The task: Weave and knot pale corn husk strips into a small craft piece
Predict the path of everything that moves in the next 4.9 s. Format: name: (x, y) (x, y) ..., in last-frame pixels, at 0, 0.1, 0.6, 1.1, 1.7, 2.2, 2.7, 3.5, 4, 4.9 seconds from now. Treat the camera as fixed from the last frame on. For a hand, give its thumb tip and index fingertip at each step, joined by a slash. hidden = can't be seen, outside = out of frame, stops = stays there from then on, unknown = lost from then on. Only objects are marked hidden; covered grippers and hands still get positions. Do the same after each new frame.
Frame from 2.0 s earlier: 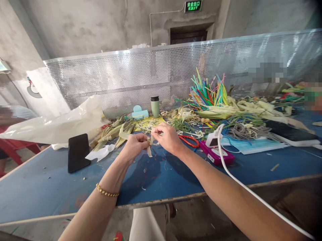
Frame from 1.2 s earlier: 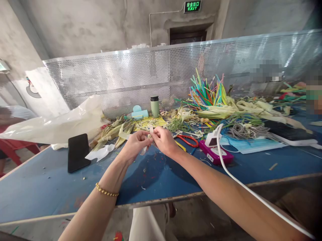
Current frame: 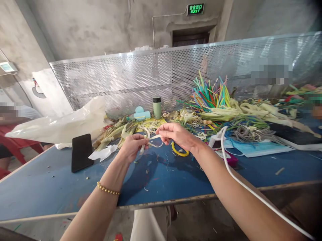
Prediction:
pale woven corn husk strip piece: (150, 140) (151, 140) (151, 138) (152, 138) (151, 139) (151, 140) (154, 141) (159, 143) (156, 140) (156, 140)
left hand: (152, 140)/(147, 141) (153, 140)/(147, 141) (154, 140)/(148, 143) (154, 141)/(149, 143) (153, 142)/(150, 143) (156, 141)/(153, 143) (154, 145)/(153, 148) (162, 146)/(159, 149) (159, 141)/(157, 143) (160, 141)/(158, 143)
right hand: (160, 133)/(157, 134) (160, 135)/(156, 136) (154, 134)/(154, 138) (158, 140)/(159, 143) (153, 140)/(156, 144) (150, 139)/(154, 139) (155, 138)/(154, 138) (155, 126)/(153, 123) (155, 139)/(157, 141) (158, 142)/(158, 140)

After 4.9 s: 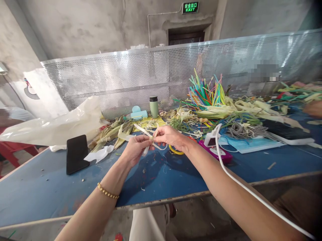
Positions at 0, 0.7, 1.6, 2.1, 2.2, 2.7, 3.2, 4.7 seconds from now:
pale woven corn husk strip piece: (152, 139) (151, 139) (151, 138) (151, 138) (152, 139) (152, 140) (151, 141) (146, 137)
left hand: (157, 141)/(154, 142) (154, 140)/(152, 142) (154, 141)/(153, 142) (156, 142)/(154, 142) (155, 141)/(153, 142) (156, 143)/(154, 144) (156, 146)/(155, 146) (148, 134)/(146, 139)
right hand: (154, 141)/(155, 139) (154, 137)/(153, 140) (151, 137)/(152, 139) (151, 138)/(153, 139) (151, 136)/(153, 139) (152, 139)/(153, 140) (150, 138)/(150, 140) (145, 145)/(149, 153)

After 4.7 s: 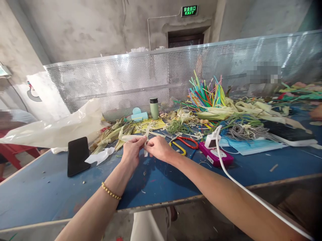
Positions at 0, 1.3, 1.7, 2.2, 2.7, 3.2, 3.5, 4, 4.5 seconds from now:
left hand: (149, 136)/(146, 141) (155, 140)/(154, 140) (155, 140)/(155, 140) (151, 138)/(153, 138) (150, 137)/(154, 136) (150, 137)/(155, 136) (151, 138)/(154, 137) (150, 139)/(151, 139) (152, 138)/(152, 136)
right hand: (145, 147)/(149, 155) (154, 133)/(158, 138) (155, 131)/(158, 138) (153, 142)/(152, 146) (155, 139)/(153, 144) (153, 142)/(153, 143) (154, 142)/(154, 143) (153, 140)/(153, 143) (154, 136)/(153, 141)

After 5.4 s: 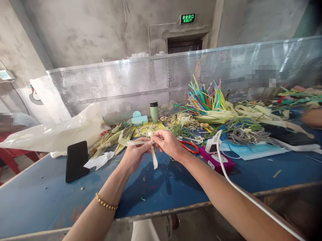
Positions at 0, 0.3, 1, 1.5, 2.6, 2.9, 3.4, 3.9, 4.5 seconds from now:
left hand: (154, 143)/(153, 143) (154, 143)/(153, 143) (154, 144)/(153, 144) (152, 142)/(154, 142) (152, 143)/(155, 141) (153, 144)/(156, 141) (154, 143)/(154, 141) (154, 141)/(154, 143) (158, 150)/(156, 153)
right hand: (151, 137)/(154, 142) (151, 136)/(154, 141) (151, 139)/(154, 142) (151, 136)/(153, 140) (151, 136)/(153, 140) (152, 136)/(154, 138) (153, 136)/(154, 138) (153, 137)/(155, 139) (151, 144)/(151, 146)

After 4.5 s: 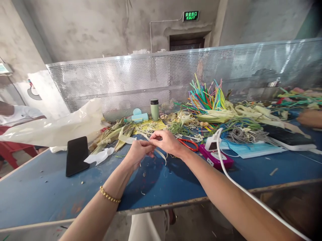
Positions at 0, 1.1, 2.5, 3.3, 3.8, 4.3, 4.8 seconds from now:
pale woven corn husk strip piece: (151, 143) (149, 143) (155, 133) (152, 136) stops
left hand: (158, 147)/(157, 149) (153, 144)/(152, 146) (157, 131)/(156, 131) (156, 135)/(153, 136) (155, 135)/(152, 134) (156, 134)/(155, 135) (156, 134)/(153, 133)
right hand: (152, 141)/(152, 143) (149, 140)/(149, 142) (165, 123)/(166, 119) (152, 141)/(153, 144) (151, 140)/(153, 141) (153, 139)/(154, 144) (153, 139)/(154, 145)

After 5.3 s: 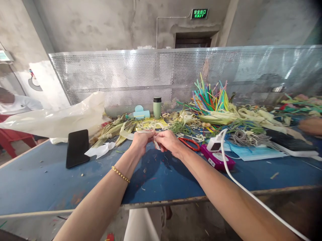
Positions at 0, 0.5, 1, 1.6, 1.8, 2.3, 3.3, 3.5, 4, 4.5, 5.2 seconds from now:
left hand: (158, 132)/(155, 133) (160, 133)/(160, 133) (162, 132)/(162, 132) (159, 133)/(160, 133) (161, 133)/(161, 134) (159, 132)/(159, 133) (161, 143)/(161, 143) (160, 144)/(159, 145) (162, 136)/(160, 139) (162, 139)/(161, 143) (160, 140)/(156, 142)
right hand: (153, 136)/(156, 144) (154, 129)/(161, 133) (159, 130)/(159, 133) (159, 131)/(160, 135) (159, 129)/(162, 133) (158, 130)/(159, 133) (156, 135)/(155, 136) (157, 136)/(156, 137) (158, 133)/(158, 135) (158, 135)/(158, 137) (158, 136)/(158, 138)

